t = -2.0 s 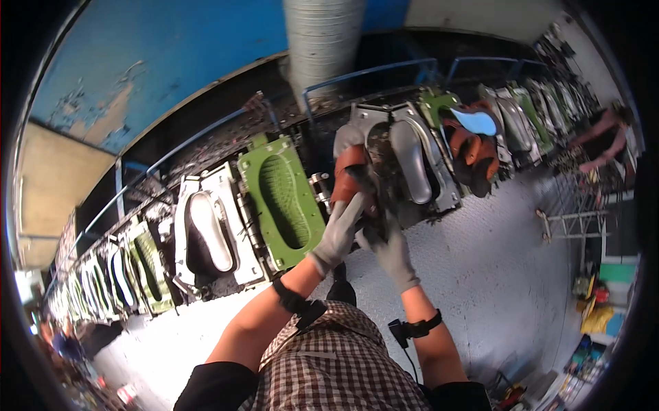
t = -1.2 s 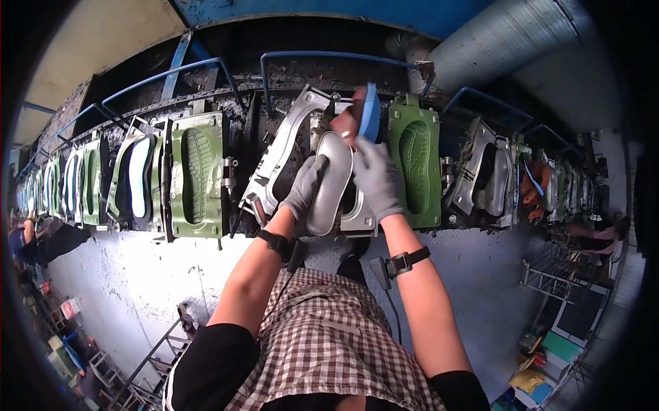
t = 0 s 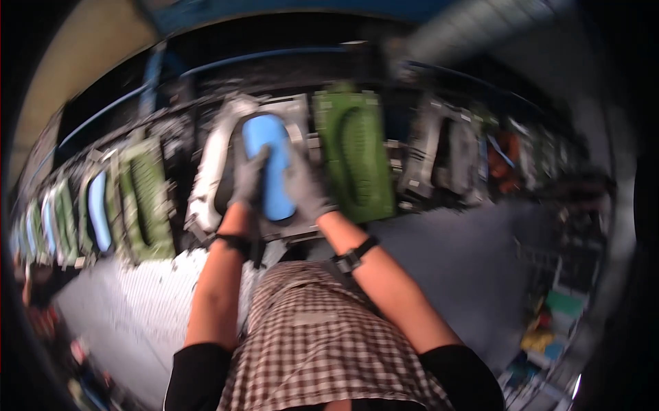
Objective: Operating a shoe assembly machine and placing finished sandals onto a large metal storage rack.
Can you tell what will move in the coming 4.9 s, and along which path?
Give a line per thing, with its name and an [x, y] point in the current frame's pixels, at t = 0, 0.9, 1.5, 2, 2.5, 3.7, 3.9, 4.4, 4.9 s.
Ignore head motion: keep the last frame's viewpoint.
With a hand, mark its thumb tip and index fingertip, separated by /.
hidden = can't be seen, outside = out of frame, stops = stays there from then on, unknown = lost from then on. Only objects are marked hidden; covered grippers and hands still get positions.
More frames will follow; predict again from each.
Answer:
brown sandal upper with blue insole: [268, 166] [288, 168] stops
brown sandal upper with blue insole: hidden [492, 136] [455, 129] [443, 168] [453, 150] [470, 152] stops
brown sandal upper with blue insole: hidden hidden [495, 149] [495, 149] [495, 149] [533, 149] [526, 156] [523, 132] [514, 156]
silver metal shoe last: hidden [454, 149] [444, 178] hidden hidden hidden hidden hidden hidden
silver metal shoe last: hidden [532, 147] [532, 147] [532, 147] [532, 147] [526, 147] [525, 147] [528, 166] hidden
left hand: [262, 147]/[244, 136] [455, 149]/[440, 138] [446, 198]/[435, 186] [441, 167]/[431, 162] [452, 139]/[435, 128] [527, 157]/[520, 144] [516, 146]/[502, 141] [515, 151]/[509, 151] [504, 167]/[502, 167]
right hand: [282, 170]/[283, 144] [494, 165]/[494, 166] [455, 167]/[450, 163] [449, 172]/[449, 162] [459, 154]/[460, 138] [544, 171]/[543, 162] [527, 176]/[523, 173] [524, 151]/[522, 143] [522, 177]/[519, 169]

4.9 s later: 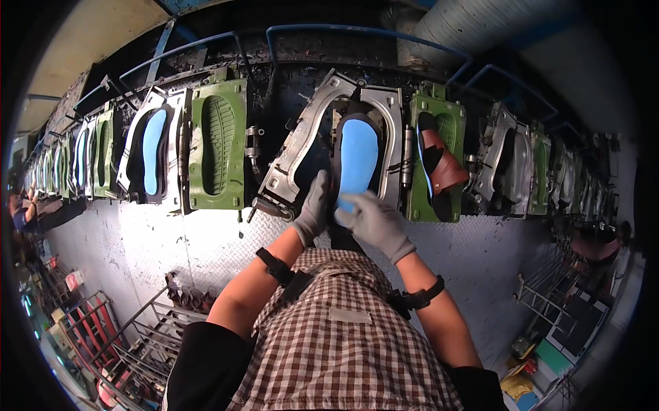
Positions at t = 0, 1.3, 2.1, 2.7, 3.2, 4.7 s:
brown sandal upper with blue insole: [356, 162] [365, 149] stops
brown sandal upper with blue insole: [440, 167] [440, 167] [539, 164] [501, 162] [496, 178] [512, 170]
silver metal shoe last: [520, 164] [520, 164] [502, 160] hidden hidden hidden
hinged silver mold frame: [492, 154] [492, 154] [492, 154] [492, 154] [492, 154] [490, 168]
left hand: [336, 182]/[343, 180] [427, 185]/[412, 140] [505, 160]/[500, 154] [501, 212]/[493, 206] [508, 172]/[494, 161] [485, 222]/[489, 215]
right hand: [347, 208]/[352, 191] [444, 188]/[455, 171] [546, 186]/[544, 179] [508, 190]/[507, 184] [501, 185]/[504, 173] [506, 148]/[505, 137]

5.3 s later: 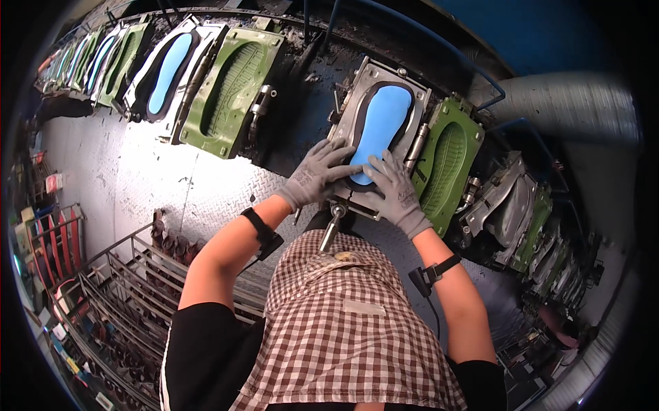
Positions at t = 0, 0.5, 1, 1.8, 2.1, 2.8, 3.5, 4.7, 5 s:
brown sandal upper with blue insole: [379, 134] [380, 126] [380, 117] [376, 132] [374, 132] [381, 122] [386, 105] stops
left hand: [343, 181]/[359, 165] [342, 181]/[350, 165] [350, 200]/[354, 202] [319, 104]/[316, 108] [339, 99]/[345, 115] [364, 238]/[350, 236] [321, 264]/[314, 245] [256, 302]/[259, 297] [247, 283]/[254, 282]
right hand: [370, 193]/[366, 168] [362, 172]/[365, 163] [354, 154]/[358, 147] [379, 89]/[384, 84] [378, 90]/[383, 84] [349, 102]/[354, 83] [376, 173]/[359, 166] [242, 274]/[231, 260] [228, 262]/[213, 252]

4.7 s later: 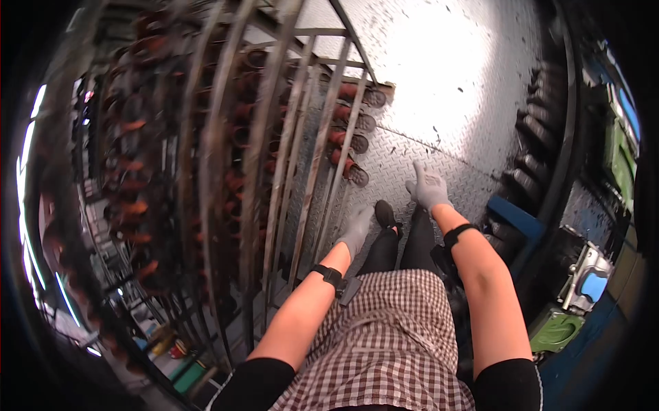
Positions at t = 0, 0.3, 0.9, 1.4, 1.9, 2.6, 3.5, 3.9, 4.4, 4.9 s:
bunch of brown sandal uppers: [348, 154] [348, 154] [343, 146] [378, 173] [130, 282] [192, 315] [225, 342] [208, 376] [217, 390] [207, 396]
bunch of brown sandal uppers: [356, 106] [356, 106] [359, 111] [404, 131] outside [124, 153] [150, 182] [178, 237] [160, 320] [172, 393]
empty wheeled metal rack: [263, 154] [263, 154] [263, 154] [263, 154] [263, 154] [200, 207] [215, 266] [211, 303] [224, 341] [209, 354]
left hand: [372, 209]/[372, 207] [359, 178]/[358, 183] [340, 151]/[342, 152] [390, 192]/[380, 174] [166, 264]/[162, 265] [224, 323]/[208, 329] [254, 353]/[239, 359] [231, 375]/[224, 384] [237, 402]/[235, 407] [222, 409]/outside
right hand: [409, 183]/[417, 163] [387, 150]/[392, 128] [357, 126]/[360, 123] [409, 156]/[416, 144] outside [177, 85]/[179, 63] [201, 138]/[180, 98] [189, 185]/[167, 162] [198, 302]/[173, 282] [160, 373]/[166, 373]

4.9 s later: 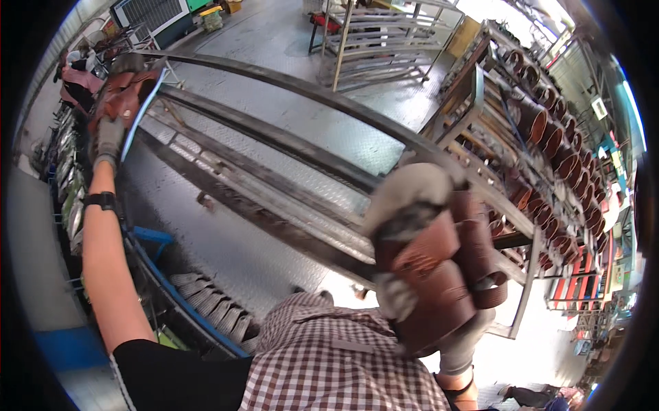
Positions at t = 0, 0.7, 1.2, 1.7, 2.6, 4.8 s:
bunch of brown sandal uppers: [126, 98] [88, 102] [99, 86] [82, 112] [283, 8] [429, 51]
bunch of brown sandal uppers: [432, 257] [187, 143] [223, 51] [335, 5] [361, 3] [513, 26]
empty wheeled metal rack: [299, 180] [251, 154] [238, 123] [218, 69] outside [465, 44]
left hand: [97, 132]/[89, 138] [87, 113]/[79, 117] [97, 90]/[97, 84] [97, 97]/[100, 83] [279, 9]/outside [419, 41]/[419, 42]
right hand: [487, 213]/[474, 234] [190, 188]/[190, 156] [244, 52]/[244, 35] [341, 12]/[353, 8] [384, 1]/[390, 1] [521, 19]/[528, 22]

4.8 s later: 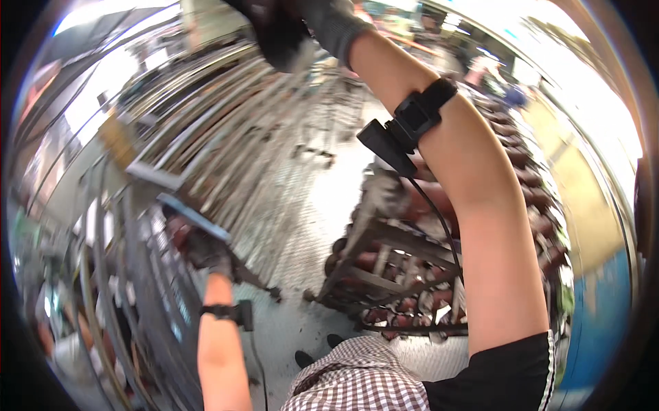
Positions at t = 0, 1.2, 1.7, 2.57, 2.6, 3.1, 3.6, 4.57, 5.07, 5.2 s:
bunch of brown sandal uppers: [194, 231] [379, 374] [429, 357] [473, 315] [471, 318] [465, 317] [443, 338] [442, 322] [443, 292] [457, 302]
bunch of brown sandal uppers: [273, 26] [510, 353] [510, 325] [497, 259] [496, 258] [480, 207] [463, 195] [473, 195] [477, 198] [478, 218]
empty wheeled metal rack: [221, 164] [241, 348] hidden hidden hidden hidden hidden hidden hidden hidden
metal rack loaded with sandal uppers: [432, 247] [432, 247] [432, 247] [432, 247] [432, 247] [439, 234] [414, 231] [428, 215] [434, 219] [440, 222]
left hand: [176, 245]/[172, 243] [380, 371]/[375, 373] [430, 354]/[423, 356] [481, 321]/[472, 327] [479, 324]/[470, 330] [473, 320]/[464, 329] [449, 333]/[445, 341] [442, 310]/[431, 317] [455, 296]/[450, 308] [464, 298]/[455, 307]
right hand: outside [509, 354]/[511, 349] [514, 329]/[514, 331] [502, 256]/[499, 254] [501, 255]/[497, 252] [475, 224]/[476, 217] [456, 198]/[453, 193] [463, 186]/[458, 187] [473, 201]/[470, 202] [487, 212]/[479, 212]

